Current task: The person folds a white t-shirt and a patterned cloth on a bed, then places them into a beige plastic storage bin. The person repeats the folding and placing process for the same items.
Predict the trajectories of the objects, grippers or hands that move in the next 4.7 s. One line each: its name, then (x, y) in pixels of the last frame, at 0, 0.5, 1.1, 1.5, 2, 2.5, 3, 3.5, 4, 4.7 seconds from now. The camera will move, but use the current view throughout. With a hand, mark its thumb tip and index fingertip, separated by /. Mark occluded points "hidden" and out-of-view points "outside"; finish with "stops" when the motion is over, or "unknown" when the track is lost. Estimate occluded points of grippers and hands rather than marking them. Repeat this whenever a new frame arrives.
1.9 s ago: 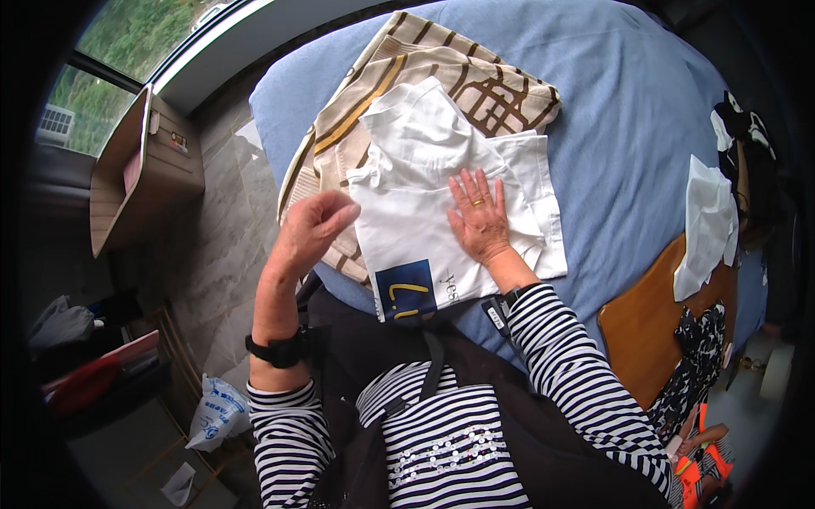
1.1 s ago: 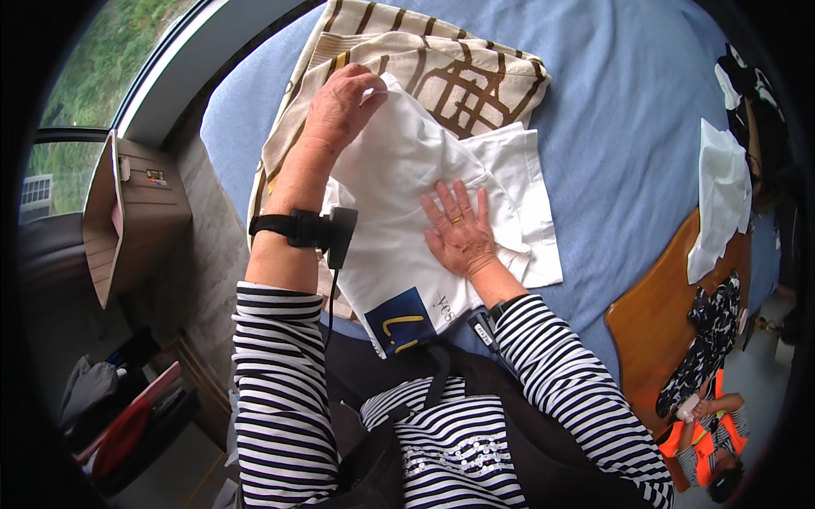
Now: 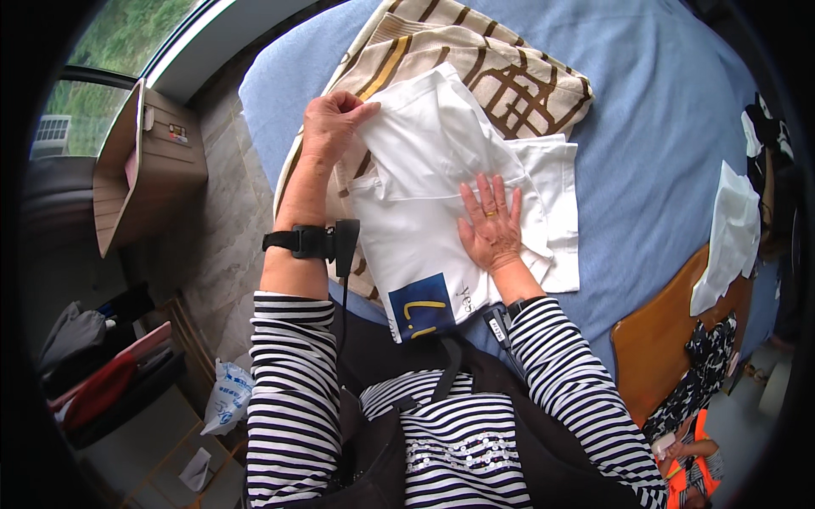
white t-shirt with blue print: (446, 219) (448, 215) (456, 219) (457, 216) (464, 214) (459, 209) (479, 207) (473, 203) (457, 206) (451, 209)
left hand: (374, 103)/(364, 110) (365, 211)/(345, 185) (390, 187)/(371, 171) (378, 185)/(367, 175) (370, 188)/(365, 174) (367, 190)/(361, 177) (366, 191)/(360, 178) stops

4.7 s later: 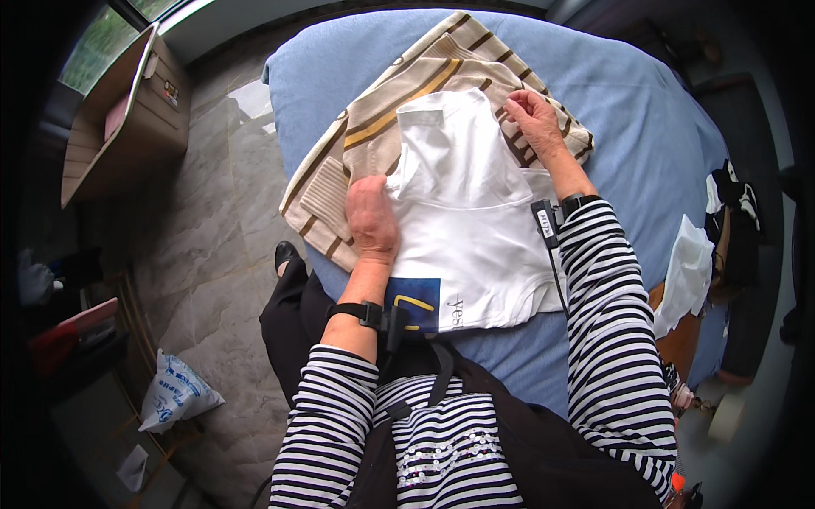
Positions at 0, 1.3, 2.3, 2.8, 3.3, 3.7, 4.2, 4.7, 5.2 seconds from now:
white t-shirt with blue print: (458, 223) (465, 225) (466, 231) (533, 264) (596, 284) (530, 315) (540, 314) (524, 308) (544, 317)
left hand: (381, 189)/(382, 177) (377, 188)/(379, 176) (398, 313)/(399, 304) (449, 308)/(448, 278) (524, 335)/(533, 310) (448, 351)/(451, 346) (479, 311)/(485, 296) (492, 252)/(499, 244) (538, 246)/(548, 227)
right hand: (504, 104)/(504, 102) (549, 183)/(553, 173) (550, 282)/(549, 268) (634, 273)/(628, 254) (647, 346)/(655, 328) (557, 386)/(558, 372) (568, 329)/(575, 313) (506, 305)/(520, 276) (504, 306)/(517, 278)

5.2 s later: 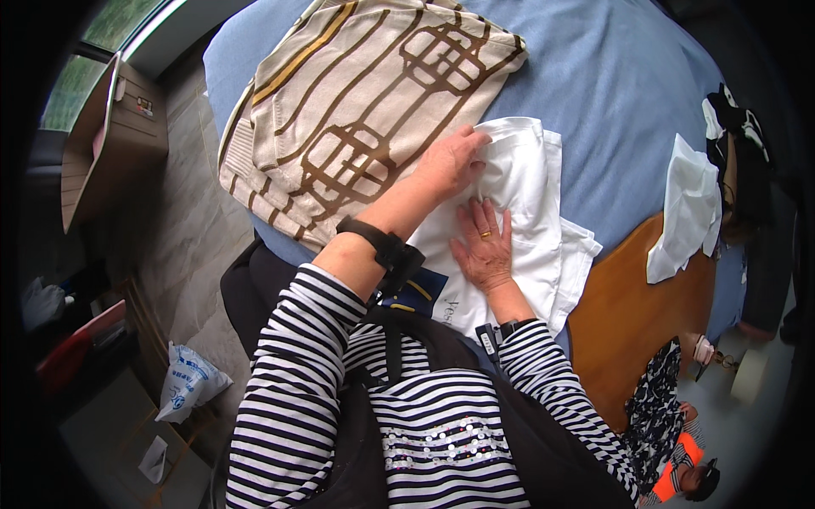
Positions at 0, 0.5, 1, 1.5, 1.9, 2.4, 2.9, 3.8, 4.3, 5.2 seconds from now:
left hand: (478, 166)/(487, 143) (497, 154)/(507, 145) (485, 154)/(491, 138) (476, 133)/(483, 113) (432, 174)/(440, 151) (425, 191)/(436, 171) (460, 186)/(467, 181) (448, 171)/(447, 166) (447, 172)/(446, 164) (410, 298)/(416, 279)
right hand: (455, 241)/(464, 207) (537, 162)/(518, 125) (579, 160)/(578, 150) (565, 147)/(565, 118) (556, 151)/(565, 131) (553, 154)/(566, 148) (560, 170)/(561, 166) (569, 166)/(566, 158) (556, 202)/(563, 194) (542, 309)/(557, 307)

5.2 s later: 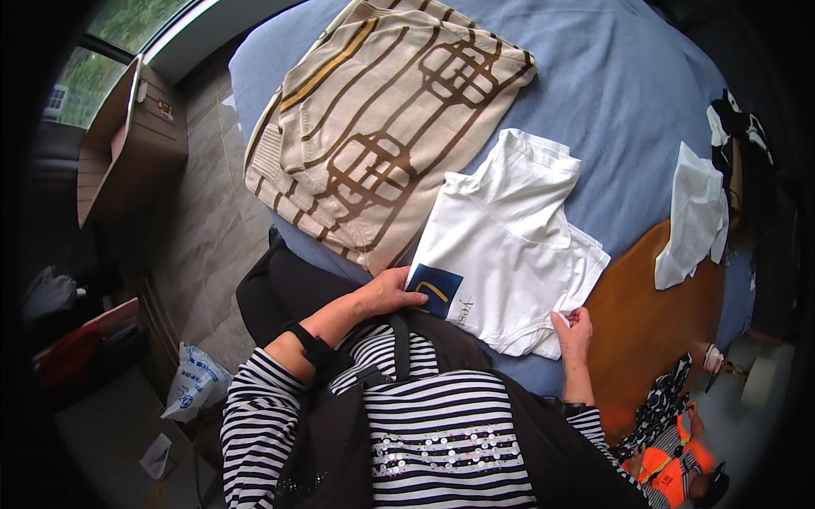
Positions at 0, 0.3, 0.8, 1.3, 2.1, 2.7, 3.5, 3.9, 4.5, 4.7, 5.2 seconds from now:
white t-shirt with blue print: (507, 248) (522, 241) (508, 111) (358, 189) (369, 196) (363, 185) (359, 186) (371, 192) (365, 192) (367, 186) (340, 209)
left hand: (426, 300)/(432, 283) (461, 283)/(476, 263) (336, 81)/(358, 32) (313, 285)/(312, 266) (326, 88)/(319, 74) (334, 58)/(328, 57) (325, 57)/(322, 56) (302, 65)/(291, 60) (303, 260)/(307, 254) (313, 259)/(319, 248) (271, 271)/(275, 242)
right hand: (553, 314)/(568, 313) (550, 311)/(572, 303) (614, 183)/(622, 141) (456, 203)/(466, 177) (389, 173)/(395, 137) (395, 176)/(409, 140) (416, 142)/(424, 143) (416, 140)/(427, 140) (474, 201)/(501, 173) (469, 230)/(487, 211) (488, 237)/(475, 196)

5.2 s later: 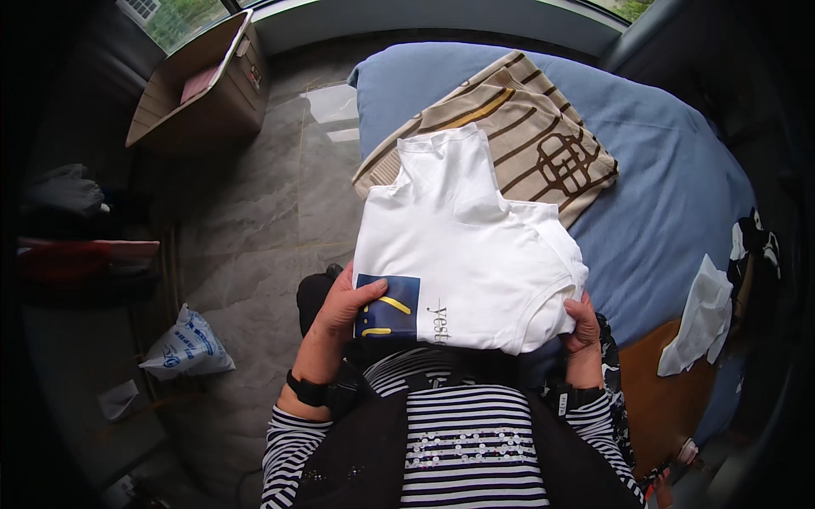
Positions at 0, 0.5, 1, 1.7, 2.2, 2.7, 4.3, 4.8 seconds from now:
white t-shirt with blue print: (461, 248) (508, 267) (464, 258) (449, 274) (487, 292) (555, 314) (338, 277) (318, 240)
left hand: (386, 282)/(387, 255) (391, 284)/(400, 245) (377, 297)/(377, 273) (366, 329)/(362, 305) (396, 352)/(389, 324) (452, 370)/(445, 334) (231, 249)/(253, 235) (230, 183)/(251, 176)
right hand: (566, 303)/(556, 269) (643, 290)/(622, 240) (575, 224)/(547, 201) (549, 208)/(518, 194) (601, 227)/(568, 212) (689, 281)/(661, 253) (466, 338)/(468, 305) (414, 322)/(431, 292)

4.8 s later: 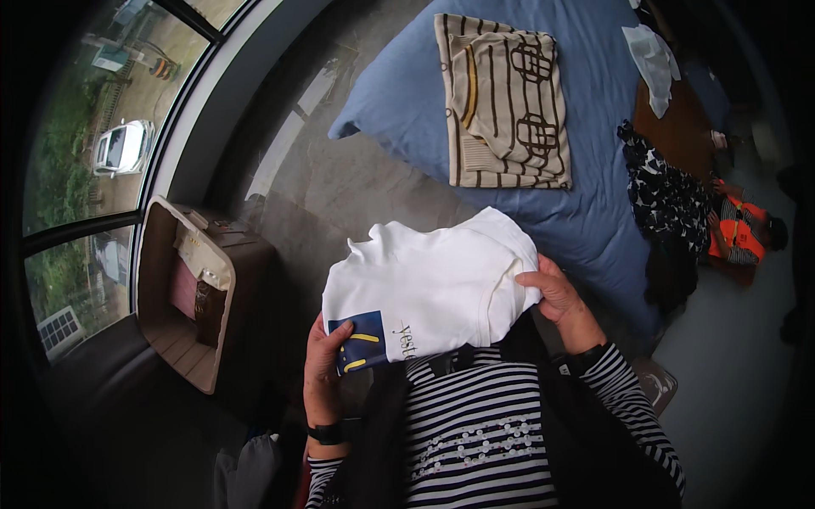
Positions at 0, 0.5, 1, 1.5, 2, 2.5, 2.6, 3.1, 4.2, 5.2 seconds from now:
white t-shirt with blue print: (430, 286) (423, 263) (602, 180) (573, 162) stops
beige cloth with brown pattern: (503, 104) (503, 104) (503, 104) (503, 104) (467, 82) (476, 46) (483, 31) (469, 32) (449, 60) (262, 327)
left hand: (352, 319)/(349, 299) (338, 279)/(338, 253) (556, 202)/(549, 170) (435, 219)/(412, 215) (404, 188)/(383, 197) (422, 182)/(420, 184) (422, 161)/(422, 166) (396, 30)/(405, 45) (396, 152)/(393, 153) (316, 339)/(317, 327)
right hand: (518, 274)/(506, 248) (527, 271)/(520, 241) (667, 224)/(660, 201) (577, 239)/(573, 240) (512, 192)/(520, 190) (531, 181)/(529, 177) (542, 163)/(540, 159) (548, 54)/(541, 63) (515, 127)/(509, 134) (364, 231)/(366, 222)

